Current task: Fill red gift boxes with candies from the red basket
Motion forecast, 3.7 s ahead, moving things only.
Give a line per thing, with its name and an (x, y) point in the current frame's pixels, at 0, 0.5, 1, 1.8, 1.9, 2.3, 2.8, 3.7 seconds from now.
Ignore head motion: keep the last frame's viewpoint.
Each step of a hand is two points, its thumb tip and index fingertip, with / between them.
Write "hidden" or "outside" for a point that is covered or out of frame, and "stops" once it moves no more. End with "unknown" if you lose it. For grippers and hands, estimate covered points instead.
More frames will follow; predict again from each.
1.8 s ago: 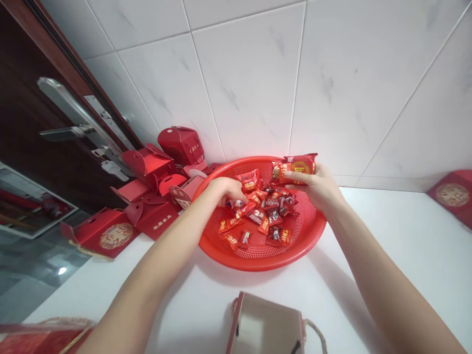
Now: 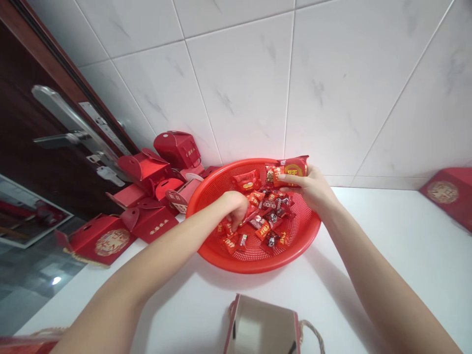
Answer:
bunch of red snack packets: (288, 172) (287, 172) (287, 171) hidden hidden outside outside outside
small red-orange wrapped candy: (228, 227) (238, 216) (233, 252) hidden hidden hidden hidden hidden
left hand: (236, 243)/(237, 228) (243, 224)/(240, 215) (246, 206)/(247, 207) outside outside outside outside outside

